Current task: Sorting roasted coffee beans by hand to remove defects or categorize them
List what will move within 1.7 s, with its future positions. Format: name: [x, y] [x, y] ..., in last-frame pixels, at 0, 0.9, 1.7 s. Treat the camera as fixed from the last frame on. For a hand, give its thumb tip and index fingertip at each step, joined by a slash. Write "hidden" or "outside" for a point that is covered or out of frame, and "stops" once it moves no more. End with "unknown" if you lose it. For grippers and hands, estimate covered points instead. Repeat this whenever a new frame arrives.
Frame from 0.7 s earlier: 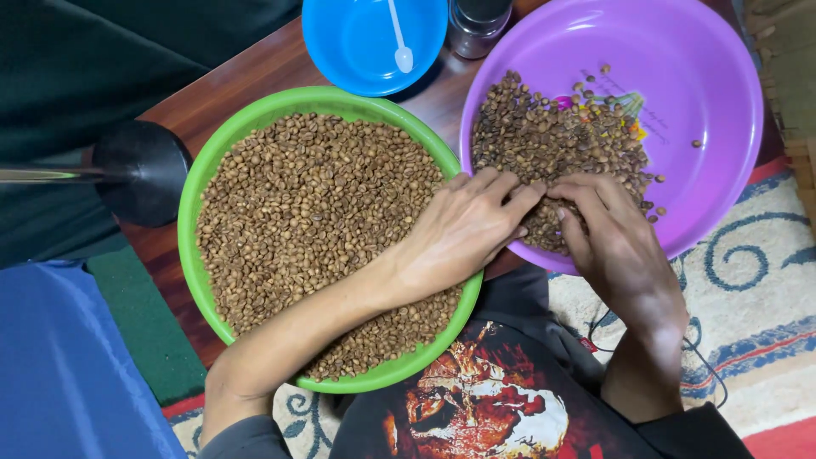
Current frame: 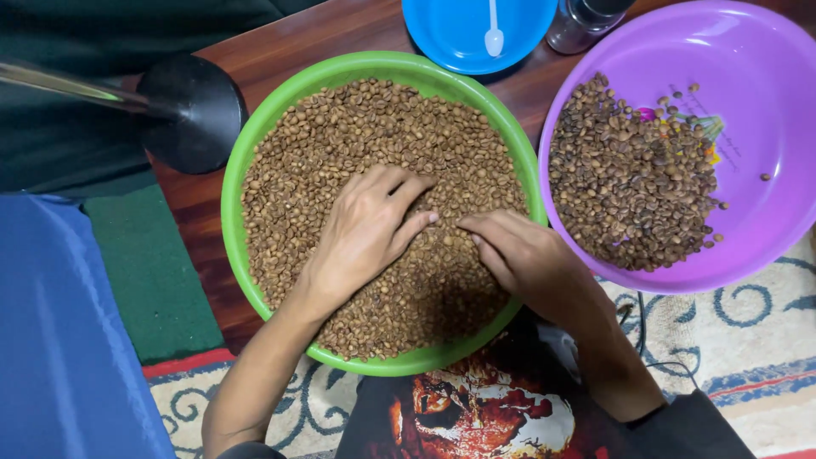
left hand: [430, 218]/[432, 187] [371, 194]/[381, 178] [352, 178]/[350, 153]
right hand: [475, 237]/[459, 228] [428, 171]/[432, 152] [372, 144]/[373, 128]

